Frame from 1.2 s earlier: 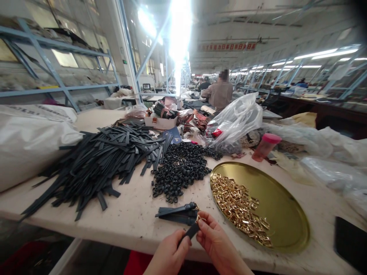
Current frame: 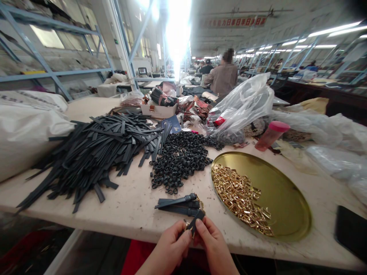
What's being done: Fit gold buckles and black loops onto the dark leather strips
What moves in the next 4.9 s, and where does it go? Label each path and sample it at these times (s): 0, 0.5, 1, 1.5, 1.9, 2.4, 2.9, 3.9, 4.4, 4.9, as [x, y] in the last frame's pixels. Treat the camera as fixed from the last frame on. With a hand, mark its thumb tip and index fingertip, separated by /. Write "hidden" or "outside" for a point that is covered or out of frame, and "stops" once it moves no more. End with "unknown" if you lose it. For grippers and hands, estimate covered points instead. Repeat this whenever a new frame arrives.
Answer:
dark leather strip: [194, 224] [197, 240] [189, 215] [184, 197] [184, 207] [184, 218] [183, 217] [187, 234] [187, 248] [193, 239]
gold buckle: [189, 226] [192, 245] hidden hidden hidden hidden hidden [188, 226] [197, 238] [207, 232]
small black loop: hidden hidden hidden [199, 170] [194, 197] [191, 207] [190, 210] [196, 235] [194, 254] hidden
left hand: [194, 229]/[192, 240] [199, 252]/[190, 264] unknown
right hand: [195, 221]/[193, 229] [194, 242]/[197, 245] [202, 173]/[202, 177] [199, 173]/[201, 173] [195, 197]/[199, 199] [193, 205]/[190, 208] [193, 206]/[191, 203] [200, 229]/[193, 232] [197, 246]/[196, 246] [198, 229]/[197, 233]

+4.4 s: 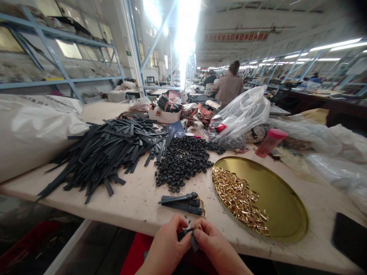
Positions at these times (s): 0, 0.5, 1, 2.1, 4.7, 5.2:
dark leather strip: [187, 235] [193, 229] [198, 235] [193, 239] hidden hidden
gold buckle: [196, 227] [206, 224] [207, 234] [204, 231] hidden hidden
left hand: [192, 233]/[187, 233] [196, 232]/[196, 227] [197, 239]/[198, 230] [192, 245]/[194, 255] [134, 173]/[132, 171] [151, 194]/[156, 194]
right hand: [196, 231]/[196, 234] [197, 221]/[197, 225] [197, 232]/[196, 237] [198, 233]/[190, 230] unknown

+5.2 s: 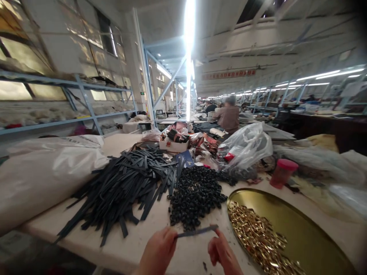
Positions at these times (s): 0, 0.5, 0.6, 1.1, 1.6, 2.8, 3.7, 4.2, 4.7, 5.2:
dark leather strip: [194, 232] [210, 254] [211, 255] outside [198, 258] [192, 257] [205, 255] [217, 252] [211, 250] [205, 247]
small black loop: hidden hidden hidden hidden hidden [213, 231] [212, 247] hidden hidden hidden
left hand: [171, 236]/[175, 236] [190, 265]/[185, 251] [192, 268]/[186, 252] outside [200, 243]/[201, 247] [195, 248]/[200, 243] [203, 258]/[208, 271] [217, 252]/[218, 258] unknown
right hand: [216, 237]/[209, 230] [230, 239]/[227, 239] [231, 240]/[229, 241] outside outside/[214, 262] [215, 233]/[214, 237] [211, 247]/[210, 246] [220, 251]/[218, 239] [239, 221]/[241, 219] [238, 215]/[237, 220]

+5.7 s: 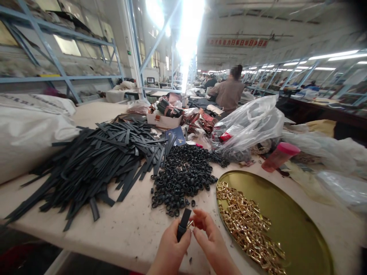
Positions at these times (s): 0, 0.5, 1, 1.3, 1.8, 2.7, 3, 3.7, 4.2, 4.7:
dark leather strip: [182, 227] [186, 245] [188, 263] [191, 253] [191, 255] [182, 229] [179, 231] [182, 255] [184, 249] [175, 253]
small black loop: [181, 229] [184, 248] hidden hidden hidden hidden hidden hidden hidden hidden
gold buckle: [190, 223] [195, 252] [192, 255] [187, 254] [186, 252] [178, 229] [179, 232] [182, 240] [185, 247] [194, 242]
small black loop: [193, 203] [193, 203] [193, 203] [193, 203] [193, 203] [193, 203] [192, 212] [189, 244] [190, 246] [191, 253]
left hand: [190, 228]/[189, 230] [197, 253]/[195, 257] [192, 267]/outside [190, 259]/[189, 272] [192, 257]/[188, 268] [185, 233]/[183, 229] [180, 231]/[180, 239] [187, 252]/[187, 266] [185, 251]/[185, 243] [187, 251]/[184, 251]
right hand: [193, 231]/[193, 216] [195, 254]/[193, 246] [196, 255]/[195, 250] [193, 254]/[190, 256] [193, 256]/[194, 260] [189, 224]/[189, 228] [193, 205]/[193, 209] [193, 248]/[192, 243] [199, 238]/[189, 242] [192, 245]/[191, 254]

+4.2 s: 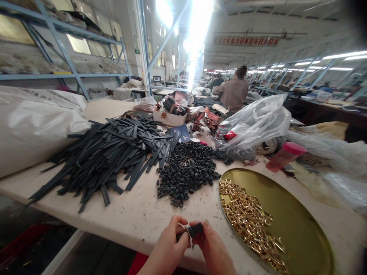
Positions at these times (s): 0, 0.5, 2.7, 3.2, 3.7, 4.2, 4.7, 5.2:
dark leather strip: [188, 232] [179, 236] hidden hidden [181, 218] stops
gold buckle: [189, 231] [197, 229] hidden hidden hidden hidden [206, 218] [206, 218]
small black loop: [193, 231] [194, 237] hidden hidden [201, 218] stops
dark leather strip: hidden hidden hidden hidden [145, 177] [181, 227] [176, 223] [194, 228]
small black loop: hidden hidden hidden hidden hidden hidden [194, 193] [204, 219]
left hand: [188, 234]/[189, 228] [190, 234]/[187, 235] [163, 176]/[164, 179] [144, 173]/[146, 172] [143, 189]/[143, 190] [184, 228]/[188, 228] [179, 220]/[184, 217] [190, 233]/[193, 244]
right hand: [202, 223]/[192, 227] [195, 229]/[194, 237] unknown

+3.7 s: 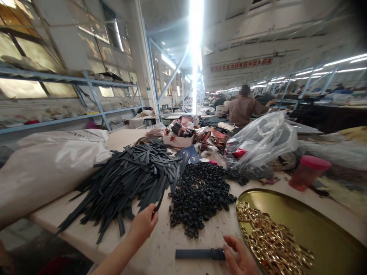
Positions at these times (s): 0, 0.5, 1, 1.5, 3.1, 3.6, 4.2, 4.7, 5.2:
dark leather strip: [159, 202] [198, 262] [193, 256] [212, 263] [226, 268] [222, 261] [217, 252] [210, 256] [214, 271]
small black loop: hidden hidden [209, 220] [222, 252] [222, 271] hidden hidden [207, 260] hidden
gold buckle: hidden hidden hidden hidden hidden hidden [246, 246] [219, 258] [221, 261]
left hand: [157, 215]/[158, 217] [201, 262]/[206, 263] [195, 252]/[200, 249] [208, 270]/outside unknown

